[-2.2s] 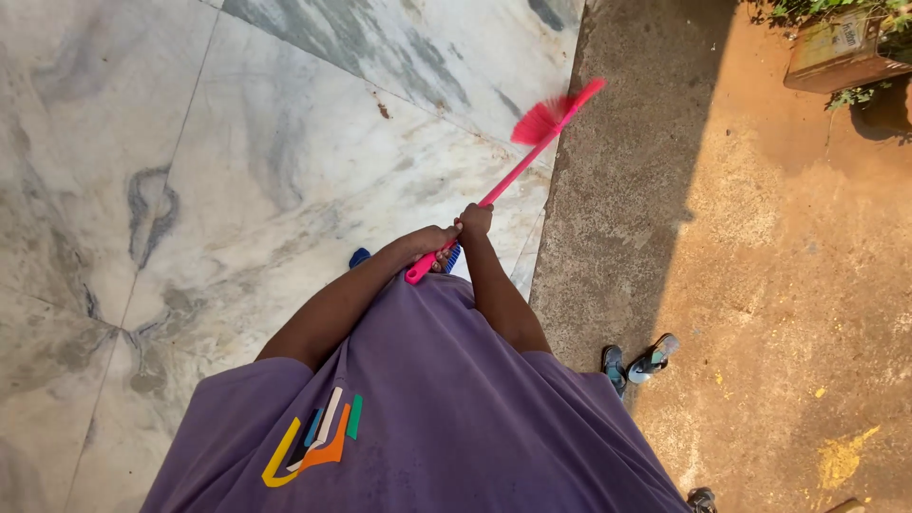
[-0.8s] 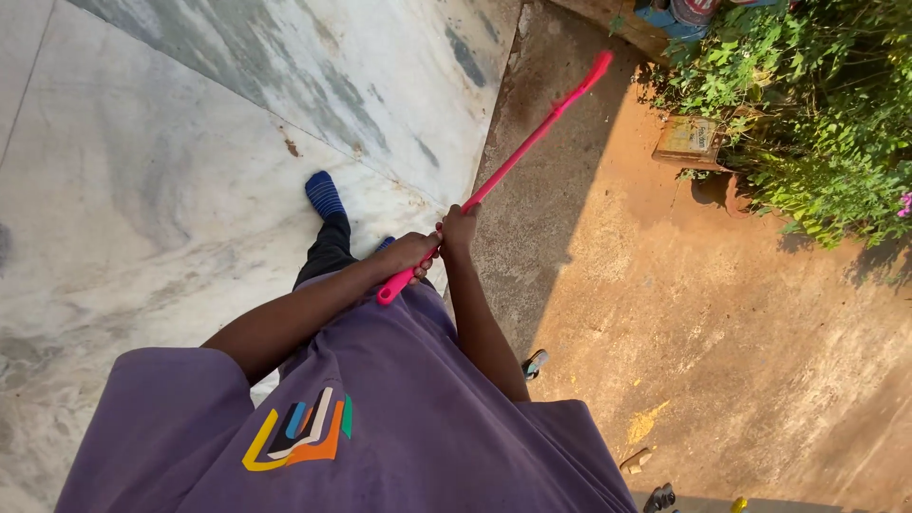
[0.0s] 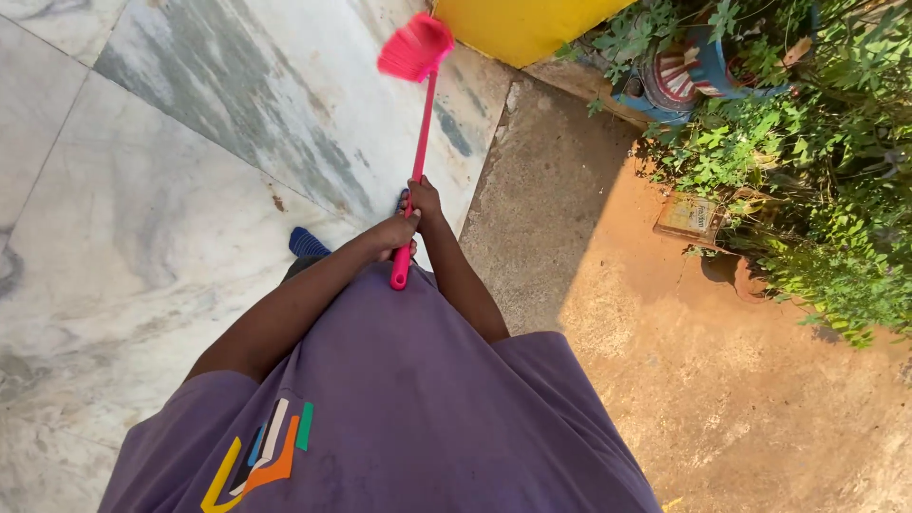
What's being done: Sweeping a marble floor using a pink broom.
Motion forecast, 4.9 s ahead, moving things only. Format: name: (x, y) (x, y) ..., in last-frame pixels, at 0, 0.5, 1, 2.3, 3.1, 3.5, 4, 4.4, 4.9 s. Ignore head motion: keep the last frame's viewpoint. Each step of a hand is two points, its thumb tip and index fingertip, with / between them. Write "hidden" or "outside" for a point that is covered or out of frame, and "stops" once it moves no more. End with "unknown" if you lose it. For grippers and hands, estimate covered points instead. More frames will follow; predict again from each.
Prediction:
pink broom: (423, 135) (511, 193) (186, 146) outside hidden hidden hidden hidden hidden
left hand: (421, 211)/(418, 231) (457, 227)/(436, 240) (238, 227)/(243, 248) outside outside unknown
right hand: (409, 179)/(411, 180) (479, 196)/(468, 201) (212, 171)/(228, 188) outside outside outside unknown

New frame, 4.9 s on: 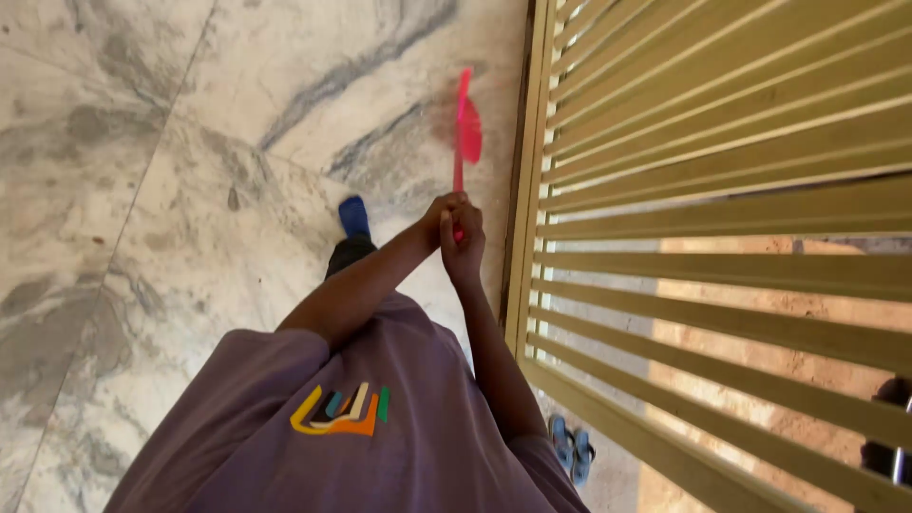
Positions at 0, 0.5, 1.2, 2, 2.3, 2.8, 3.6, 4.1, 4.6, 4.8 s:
pink broom: (459, 164) outside outside outside outside outside outside outside outside outside
left hand: (465, 205)/(460, 207) outside outside outside outside outside outside outside outside outside
right hand: (443, 211)/(450, 221) outside outside outside outside outside outside outside outside outside

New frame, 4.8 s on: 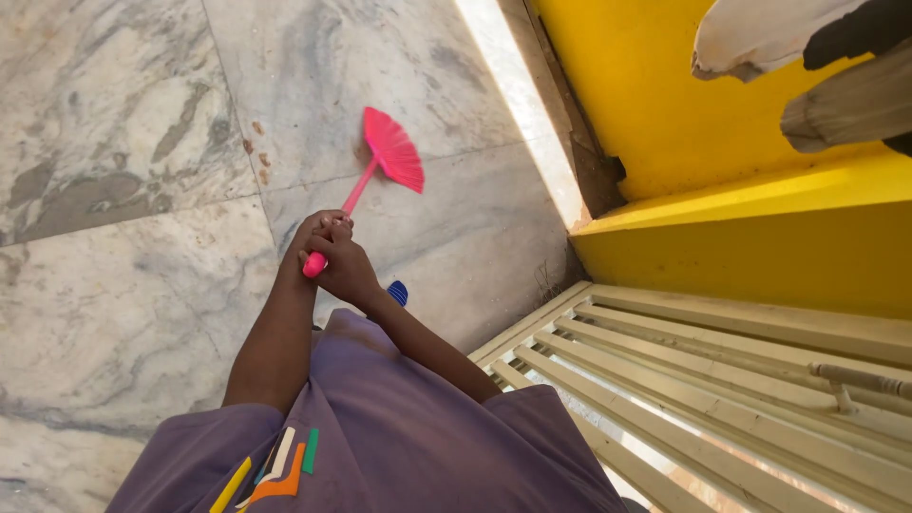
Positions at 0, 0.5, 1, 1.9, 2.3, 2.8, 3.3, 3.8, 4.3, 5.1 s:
pink broom: (359, 188) (284, 139) (510, 204) (211, 41) (387, 54) (429, 55) outside outside outside outside
left hand: (348, 218)/(352, 224) (302, 182)/(299, 183) (465, 246)/(461, 255) (243, 103)/(247, 107) (372, 107)/(371, 117) (428, 80)/(424, 82) (368, 47)/(358, 48) outside outside outside
right hand: (302, 255)/(312, 246) (376, 229)/(368, 217) (473, 228)/(470, 226) (229, 87)/(227, 100) (373, 97)/(366, 108) (422, 82)/(413, 92) outside/(301, 6) outside outside outside

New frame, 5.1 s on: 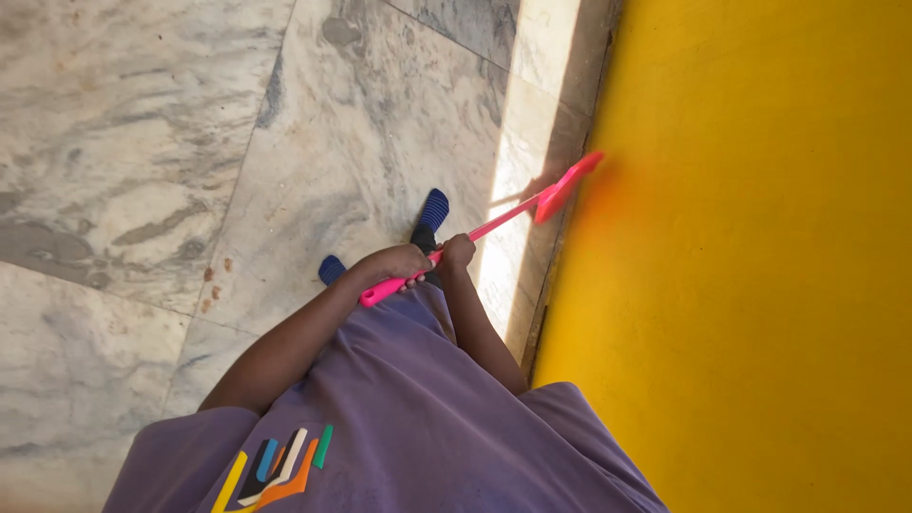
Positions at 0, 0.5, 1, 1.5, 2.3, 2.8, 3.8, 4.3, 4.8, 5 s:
pink broom: (489, 227) (364, 122) (527, 54) outside outside outside outside outside outside outside
left hand: (433, 259)/(427, 271) (384, 208)/(388, 222) (498, 118)/(496, 136) (448, 25)/(449, 40) outside outside outside outside outside outside
right hand: (465, 235)/(451, 240) (344, 172)/(346, 184) (499, 92)/(494, 96) (431, 13)/(424, 28) outside outside outside outside outside outside

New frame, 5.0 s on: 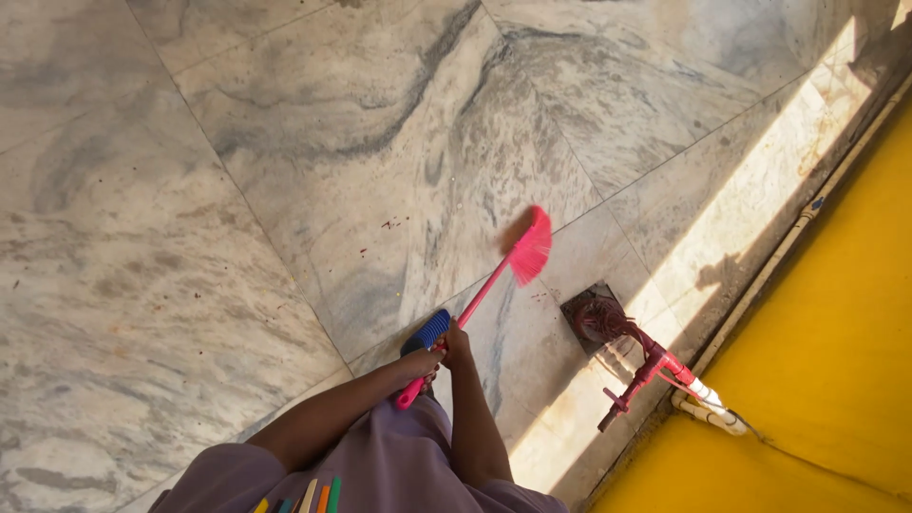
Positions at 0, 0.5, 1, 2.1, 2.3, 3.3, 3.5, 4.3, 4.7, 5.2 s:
pink broom: (480, 295) (411, 204) (590, 239) (519, 159) (595, 210) (515, 105) (570, 74) (659, 171) (542, 113) (639, 41)
left hand: (445, 351)/(435, 370) (422, 284)/(425, 303) (524, 269)/(508, 283) (481, 234)/(479, 254) (534, 261)/(524, 279) (534, 178)/(537, 187) (574, 147)/(572, 162) (635, 197)/(633, 212) (566, 175)/(576, 186) (628, 116)/(627, 136)
right hand: (457, 314)/(447, 332) (406, 238)/(408, 258) (542, 254)/(529, 263) (491, 198)/(485, 216) (554, 234)/(541, 246) (507, 138)/(513, 157) (558, 106)/(556, 127) (632, 187)/(621, 197) (535, 143)/(538, 160) (615, 84)/(611, 104)

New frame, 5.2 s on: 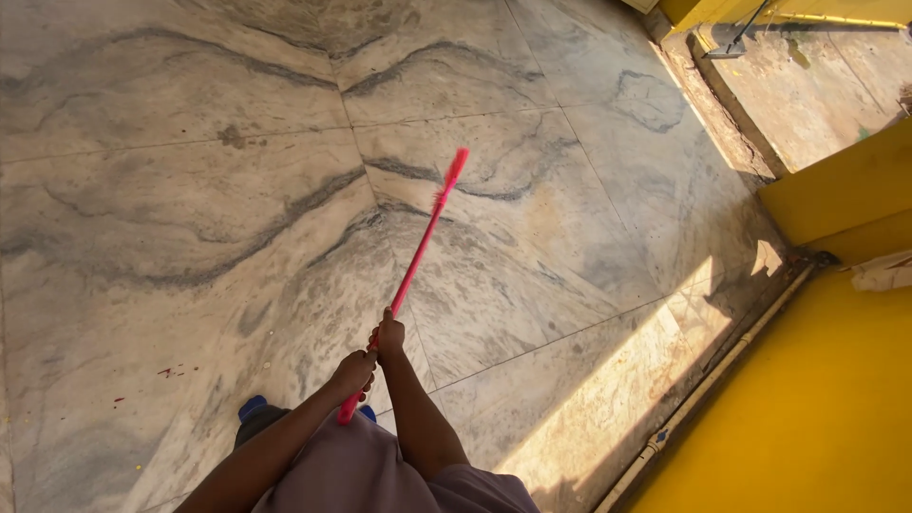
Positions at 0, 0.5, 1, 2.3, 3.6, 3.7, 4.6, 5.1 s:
pink broom: (410, 274) (534, 398) (410, 256) (481, 274) (575, 273) (548, 251) (552, 137) (502, 145)
left hand: (375, 350)/(374, 370) (473, 408)/(456, 420) (394, 327)/(392, 347) (451, 303)/(447, 319) (546, 283)/(537, 295) (521, 271)/(516, 283) (516, 173)/(511, 193) (489, 184)/(486, 198)
right hand: (389, 307)/(381, 327) (500, 393)/(480, 400) (395, 289)/(386, 304) (447, 299)/(447, 307) (536, 291)/(535, 295) (512, 274)/(513, 279) (513, 175)/(512, 182) (479, 171)/(479, 180)

